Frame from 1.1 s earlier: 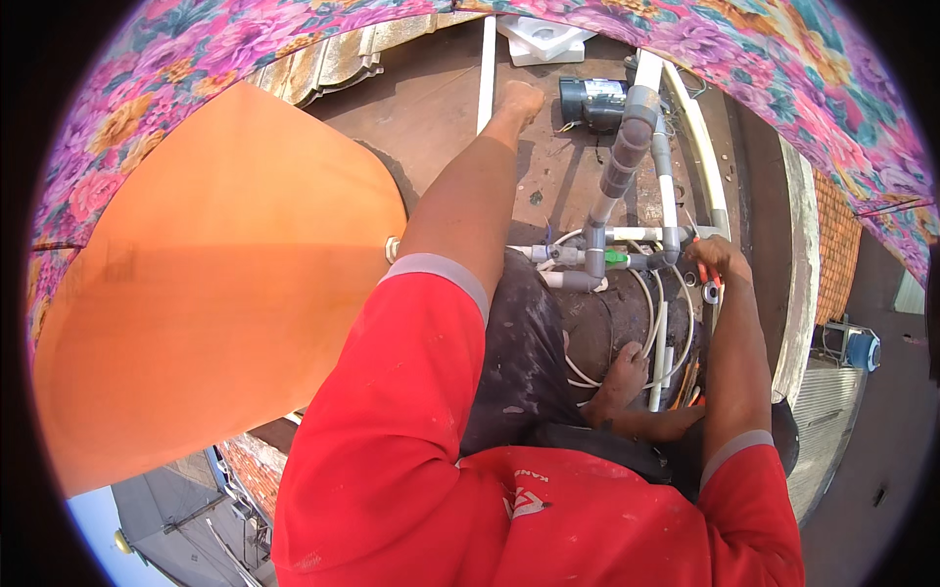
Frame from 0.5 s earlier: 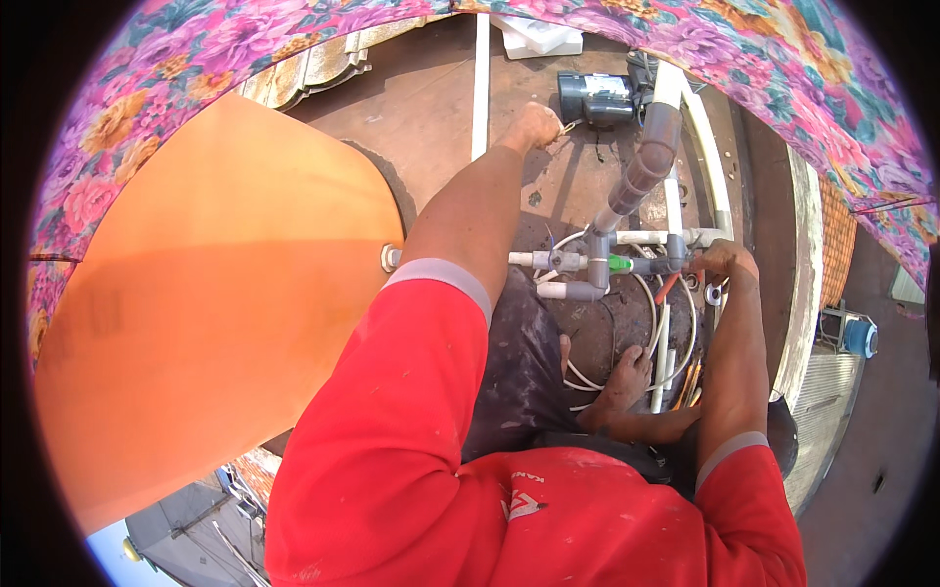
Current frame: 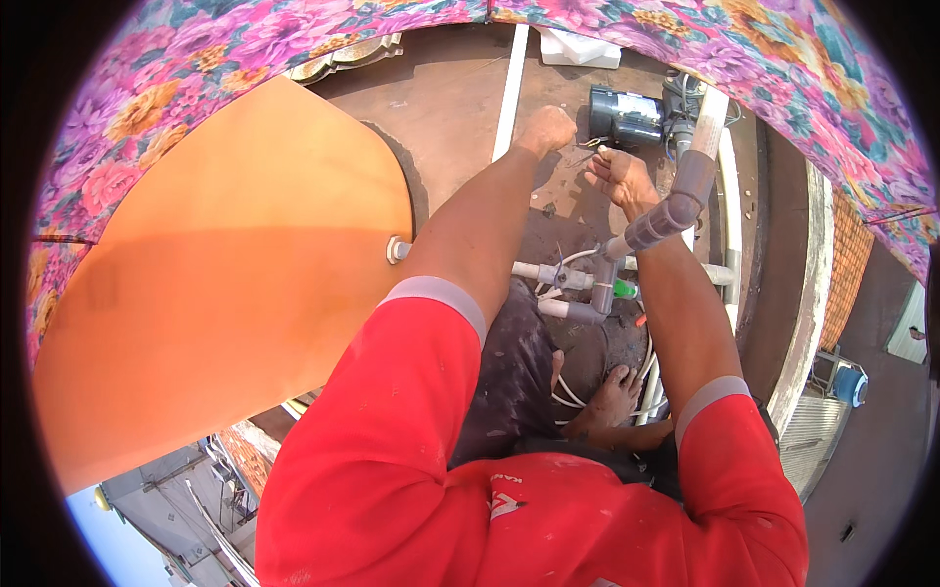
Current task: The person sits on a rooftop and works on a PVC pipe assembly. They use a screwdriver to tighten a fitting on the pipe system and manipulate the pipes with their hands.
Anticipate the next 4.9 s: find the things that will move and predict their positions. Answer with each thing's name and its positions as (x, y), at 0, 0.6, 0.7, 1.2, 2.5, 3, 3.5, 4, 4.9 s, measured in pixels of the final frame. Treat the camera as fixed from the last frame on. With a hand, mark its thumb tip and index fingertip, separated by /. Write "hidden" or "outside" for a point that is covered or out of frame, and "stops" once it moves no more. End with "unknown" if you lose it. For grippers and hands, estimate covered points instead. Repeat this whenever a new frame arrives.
red-handled cutting pliers: (642, 320) (642, 320) (642, 320) (642, 320) (642, 320) (642, 320) (642, 320) (678, 308) (818, 384)
thin pump motor wires: (589, 144) (614, 152) (617, 150) hidden (612, 163) (611, 164) (630, 164) hidden hidden
left hand: (581, 131)/(576, 130) (603, 141)/(606, 140) (612, 143)/(616, 140) (616, 146)/(615, 146) (606, 159)/(605, 165) (610, 165)/(608, 164) (606, 160)/(608, 157) (608, 145)/(606, 146) (600, 137)/(595, 139)
right hand: (606, 148)/(602, 149) (618, 164)/(613, 165) (622, 161)/(617, 162) (617, 161)/(610, 165) (615, 169)/(623, 169) (611, 170)/(610, 169) (649, 188)/(644, 194) (693, 328)/(704, 312) (825, 407)/(821, 381)

